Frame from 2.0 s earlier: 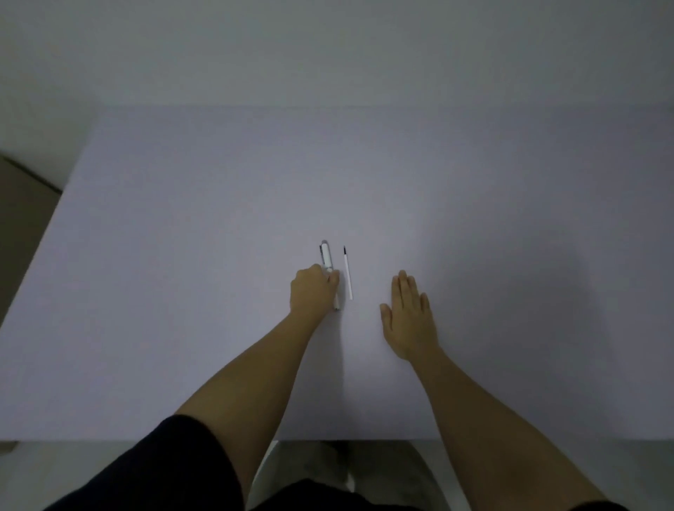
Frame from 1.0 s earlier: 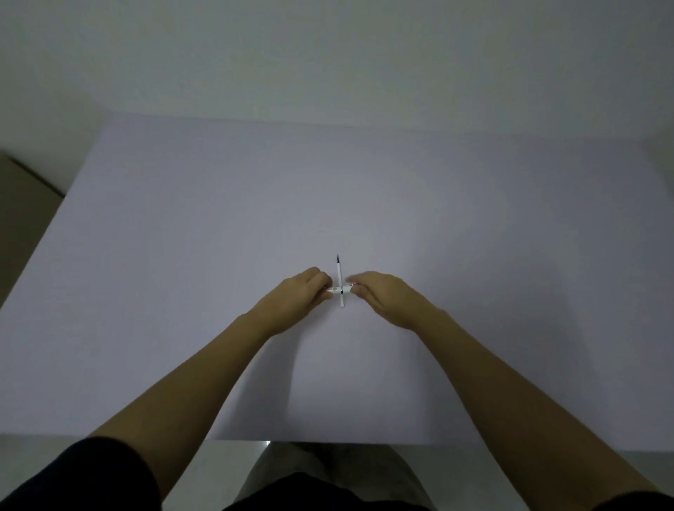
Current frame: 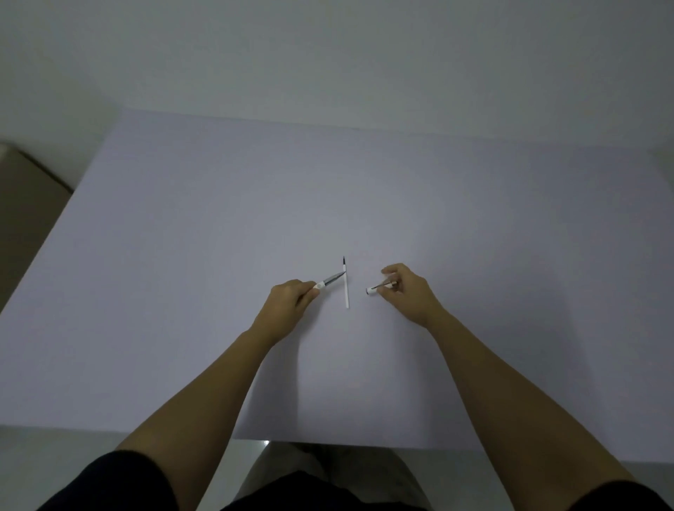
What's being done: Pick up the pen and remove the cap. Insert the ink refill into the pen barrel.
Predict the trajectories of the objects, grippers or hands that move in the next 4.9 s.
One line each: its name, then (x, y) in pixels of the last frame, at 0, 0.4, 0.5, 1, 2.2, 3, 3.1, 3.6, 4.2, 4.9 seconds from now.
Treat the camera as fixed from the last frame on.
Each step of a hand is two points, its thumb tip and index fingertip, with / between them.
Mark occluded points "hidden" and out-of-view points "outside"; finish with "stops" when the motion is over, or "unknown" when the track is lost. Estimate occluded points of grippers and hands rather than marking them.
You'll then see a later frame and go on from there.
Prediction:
white pen barrel: (317, 287) (324, 271) (323, 271) (325, 272) (342, 278) stops
silver pen tip section: (333, 278) (340, 262) (339, 260) (340, 262) (356, 278) (364, 277) (358, 278) (366, 276) (364, 275) (361, 274)
left hand: (316, 288)/(306, 303) (321, 272)/(313, 288) (321, 271)/(314, 285) (321, 273)/(315, 287) (341, 277)/(337, 283) stops
right hand: (380, 288)/(381, 278) (371, 284)/(370, 269) (367, 282)/(373, 263) (382, 282)/(389, 271) (358, 277)/(358, 281) (357, 279)/(358, 274) (359, 275)/(361, 280) (355, 274)/(359, 273) (354, 275)/(355, 268) (363, 267)/(360, 269)

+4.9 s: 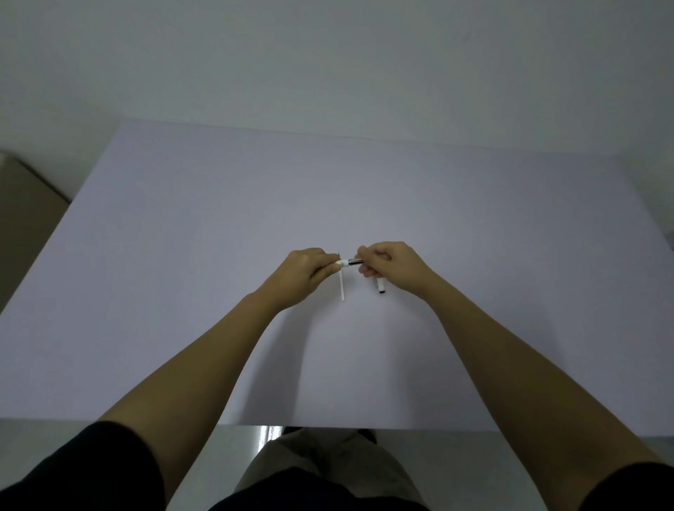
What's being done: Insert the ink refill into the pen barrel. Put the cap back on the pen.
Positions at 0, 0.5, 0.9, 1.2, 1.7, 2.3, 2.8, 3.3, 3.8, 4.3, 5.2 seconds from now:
white pen barrel: (340, 263) (344, 261) (345, 257) (343, 256) (337, 257) (328, 251) (346, 248) (327, 267) (311, 255) (308, 252) (325, 255)
silver pen tip section: (356, 261) (363, 257) (361, 254) (373, 244) (394, 223) (386, 274) stops
white ink refill: (341, 278) (341, 278) (341, 278) (341, 278) (341, 278) (341, 278) (341, 278) (341, 278) (341, 278) (339, 275) (366, 244)
clear refill with black and yellow ink section: hidden hidden hidden (361, 245) (360, 235) (352, 221) (370, 220) (374, 235) (355, 258) (356, 260) (360, 265)
left hand: (338, 263)/(336, 269) (343, 260)/(344, 264) (342, 256)/(344, 259) (340, 256)/(341, 265) (334, 254)/(348, 248) (324, 249)/(334, 242) (344, 247)/(353, 239) (325, 263)/(330, 263) (310, 251)/(315, 253) (307, 249)/(313, 254) (323, 256)/(333, 254)
right hand: (357, 255)/(354, 258) (360, 255)/(361, 251) (363, 254)/(361, 246) (366, 247)/(368, 243) (388, 231)/(386, 225) (385, 279)/(390, 276) (366, 243)/(361, 249) (375, 241)/(373, 247) (359, 265)/(364, 272) (336, 269)/(344, 273) (368, 243)/(366, 241)

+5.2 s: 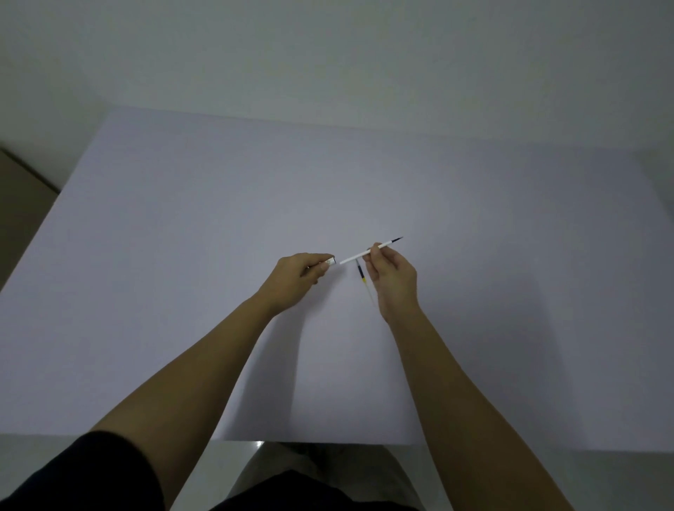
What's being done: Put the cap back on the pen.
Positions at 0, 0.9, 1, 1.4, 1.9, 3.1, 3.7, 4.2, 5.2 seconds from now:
silver pen tip section: (388, 283) (388, 283) (388, 283) (388, 283) (390, 279) (371, 250) (356, 262) (352, 260) (362, 257)
white ink refill: (371, 251) (349, 256) (350, 255) (346, 248) (334, 246) (352, 255) hidden hidden hidden
left hand: (325, 263)/(335, 261) (332, 260)/(339, 262) (332, 259)/(339, 262) (326, 256)/(333, 257) (313, 256)/(321, 256) (333, 258)/(340, 259) (333, 263)/(334, 271) (336, 260)/(342, 264) (339, 258)/(345, 263)
right hand: (372, 250)/(370, 246) (357, 253)/(354, 251) (361, 253)/(358, 251) (399, 260)/(395, 263) (391, 278)/(395, 276) (373, 252)/(373, 246) (357, 263)/(354, 261) (359, 257)/(357, 260) (359, 259)/(358, 255)

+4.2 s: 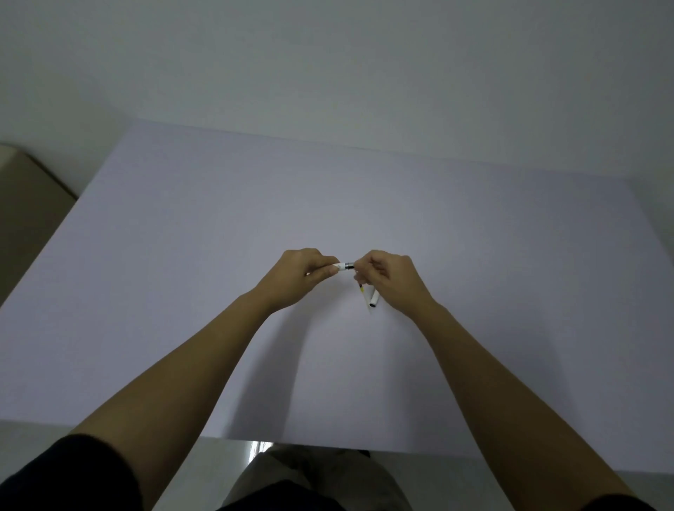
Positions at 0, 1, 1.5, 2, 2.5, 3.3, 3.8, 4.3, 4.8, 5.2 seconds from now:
white pen barrel: (337, 267) (338, 265) (341, 269) (343, 272) (345, 269) (348, 273) (352, 274) (352, 273) (352, 272) (337, 252)
silver pen tip section: (351, 266) (360, 263) (360, 268) (367, 272) (371, 267) (365, 273) (369, 275) (369, 273) (367, 273) (360, 246)
left hand: (336, 265)/(341, 270) (338, 264)/(344, 269) (337, 271)/(346, 269) (337, 271)/(342, 274) (340, 268)/(348, 269) (342, 274)/(349, 272) (345, 275)/(352, 271) (345, 273)/(352, 274) (344, 273)/(350, 268) (332, 250)/(336, 255)
right hand: (357, 263)/(355, 267) (357, 266)/(356, 262) (366, 264)/(362, 271) (360, 277)/(363, 269) (364, 274)/(364, 264) (372, 266)/(370, 281) (373, 268)/(370, 282) (369, 278)/(369, 272) (365, 262)/(364, 288) (388, 274)/(380, 274)

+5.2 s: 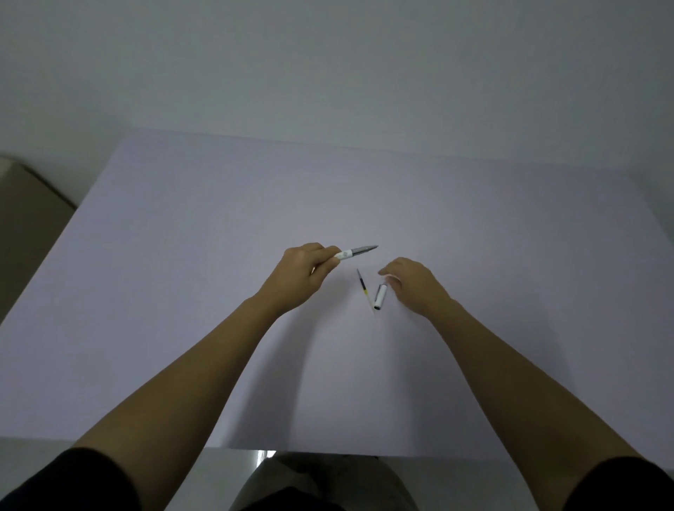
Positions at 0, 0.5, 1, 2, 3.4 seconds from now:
white pen barrel: (340, 256) (337, 253) (338, 270) (339, 276) (336, 288)
white pen cap with clip: (380, 296) (386, 296) (397, 272) (371, 274) (347, 261)
silver pen tip section: (363, 250) (358, 248) (360, 268) hidden hidden
left hand: (335, 255)/(339, 260) (332, 252)/(337, 255) (335, 270)/(336, 277) (337, 275)/(344, 275) (338, 289)/(324, 305)
right hand: (393, 276)/(384, 275) (393, 295)/(393, 293) (397, 280)/(397, 270) (373, 278)/(364, 269) (379, 262)/(380, 249)

